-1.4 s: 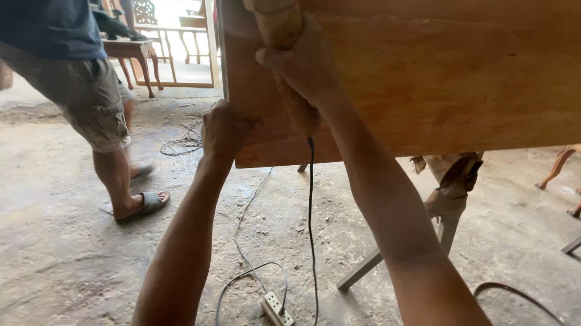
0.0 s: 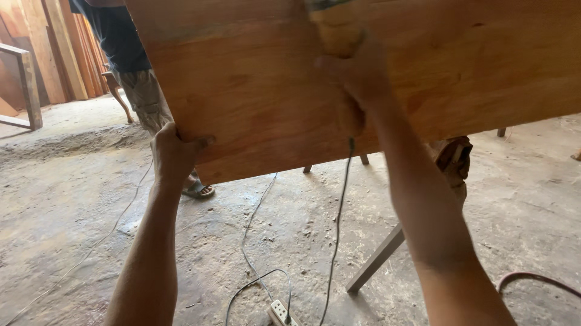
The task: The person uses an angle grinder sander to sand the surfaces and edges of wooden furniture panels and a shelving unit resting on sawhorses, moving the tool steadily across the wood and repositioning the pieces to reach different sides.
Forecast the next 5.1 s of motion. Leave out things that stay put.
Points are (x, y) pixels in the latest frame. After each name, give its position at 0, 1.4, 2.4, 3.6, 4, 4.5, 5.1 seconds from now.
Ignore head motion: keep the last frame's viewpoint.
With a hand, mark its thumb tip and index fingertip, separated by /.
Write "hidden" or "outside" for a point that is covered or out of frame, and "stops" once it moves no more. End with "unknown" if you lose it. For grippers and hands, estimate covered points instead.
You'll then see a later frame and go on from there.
yellow angle grinder sander: (343, 53) (372, 49) (422, 38) (464, 40) (384, 46) (487, 39) (465, 38)
black power cord: (338, 231) (367, 227) (383, 212) (400, 216) (385, 219) (409, 212) (399, 211)
left hand: (211, 140)/(193, 133) (282, 39)/outside unknown
right hand: (318, 61)/(335, 36) (354, 56)/(360, 45) (401, 39)/(411, 24) (436, 37)/(439, 36) (368, 61)/(373, 51) (468, 26)/(476, 17) (440, 42)/(450, 32)

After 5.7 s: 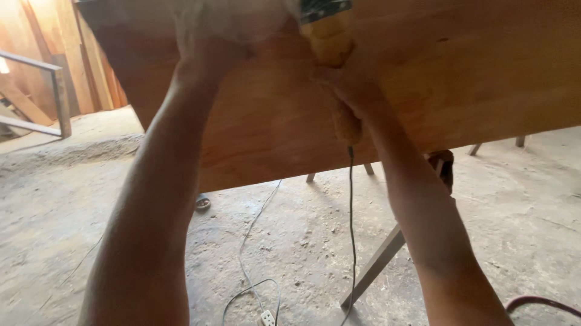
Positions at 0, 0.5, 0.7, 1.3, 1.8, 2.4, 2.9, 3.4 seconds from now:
yellow angle grinder sander: (334, 56) (268, 69) (248, 71) (311, 61) (263, 59) (495, 205) hidden outside
black power cord: (352, 235) (321, 254) (318, 249) (333, 248) (309, 248) outside (443, 318) (337, 278)
left hand: (260, 57)/outside (313, 130)/(259, 92) (303, 122)/(248, 96) (339, 117)/(290, 76) (314, 108)/(253, 80) (470, 294)/(434, 209) unknown
right hand: (317, 69)/(331, 53) (254, 86)/(268, 73) (238, 91)/(256, 71) (280, 72)/(293, 63) (244, 77)/(268, 45) (442, 199)/(468, 192) outside outside

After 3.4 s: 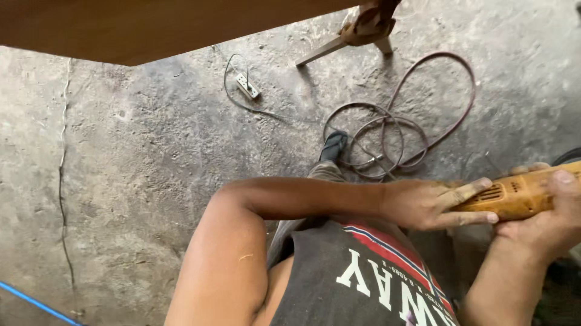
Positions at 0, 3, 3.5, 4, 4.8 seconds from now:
yellow angle grinder sander: (531, 192) outside outside outside outside
white power strip: (247, 87) hidden hidden outside (474, 34)
black power cord: (272, 116) hidden hidden outside (567, 95)
right hand: (554, 188)/(549, 180) outside outside outside outside

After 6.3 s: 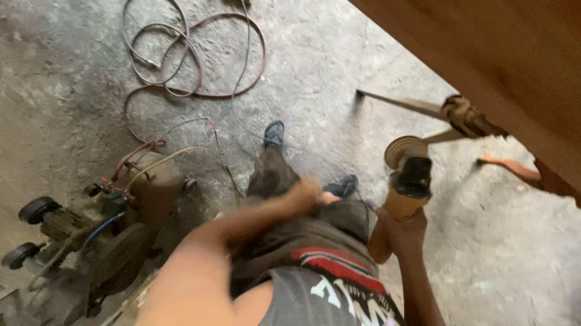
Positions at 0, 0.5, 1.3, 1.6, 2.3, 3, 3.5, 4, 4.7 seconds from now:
yellow angle grinder sander: (402, 199) (352, 117) (353, 117) (351, 118) (345, 118) (392, 153) (555, 210) outside outside
white power strip: outside outside outside (257, 23) (272, 25) hidden hidden hidden (272, 34)
black power cord: (238, 113) (234, 64) (245, 59) (231, 85) (314, 123) (359, 151) (407, 182) (459, 223) (475, 192)
left hand: (320, 189)/(320, 184) (282, 83)/(272, 77) outside (267, 14)/(268, 15) (281, 20)/(282, 21) (344, 147)/(358, 150) (450, 196)/(468, 214) (568, 262)/outside (562, 171)/outside
right hand: (380, 211)/(393, 203) (338, 128)/(343, 121) (339, 121)/(351, 114) (337, 123)/(348, 116) (328, 123)/(338, 119) (371, 146)/(385, 141) (515, 200)/(520, 191) outside outside

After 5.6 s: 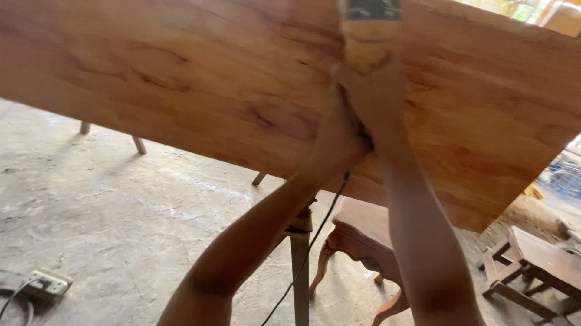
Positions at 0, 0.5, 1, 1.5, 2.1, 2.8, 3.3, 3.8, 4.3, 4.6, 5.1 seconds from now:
yellow angle grinder sander: (367, 56) (354, 48) (396, 51) (361, 45) (346, 52) (374, 64) (469, 92) (521, 112) (512, 101) (495, 96) (497, 98)
black power cord: (307, 254) (307, 249) (295, 254) (295, 245) (310, 243) (331, 254) (358, 267) (367, 273) (368, 267) (368, 261) (371, 263)
left hand: (385, 132)/(341, 71) (368, 123)/(318, 58) (393, 134)/(350, 65) (372, 125)/(327, 64) (374, 126)/(326, 66) (407, 138)/(367, 81) (446, 163)/(424, 93) (491, 178)/(478, 105) (488, 173)/(479, 100) (478, 168)/(466, 92) (475, 168)/(474, 91)
right hand: (341, 72)/(372, 55) (326, 56)/(347, 44) (363, 54)/(368, 58) (333, 54)/(347, 55) (325, 57)/(357, 41) (360, 71)/(380, 59) (431, 90)/(451, 84) (496, 105)/(499, 105) (489, 92)/(492, 96) (479, 94)/(483, 94) (495, 90)/(493, 91)

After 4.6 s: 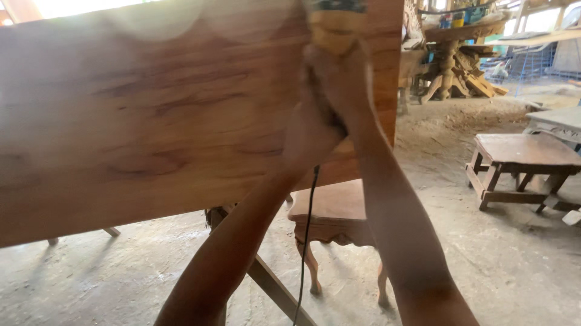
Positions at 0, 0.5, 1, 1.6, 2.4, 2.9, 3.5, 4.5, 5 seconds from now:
yellow angle grinder sander: (333, 45) (334, 47) (342, 41) (270, 57) (333, 51) (303, 49) (419, 32) (420, 32) (185, 75)
black power cord: (306, 246) (306, 247) (309, 246) (303, 247) (310, 253) (310, 249) (330, 254) (332, 255) (260, 257)
left hand: (356, 114)/(306, 55) (355, 116)/(310, 52) (361, 111)/(319, 49) (320, 115)/(268, 74) (351, 117)/(299, 71) (346, 109)/(288, 70) (416, 100)/(373, 36) (412, 104)/(373, 29) (247, 130)/(180, 98)
right hand: (321, 50)/(330, 47) (327, 41)/(335, 40) (333, 34)/(340, 35) (255, 69)/(275, 54) (309, 61)/(317, 58) (283, 65)/(293, 53) (404, 35)/(407, 43) (400, 30)/(402, 39) (174, 92)/(194, 66)

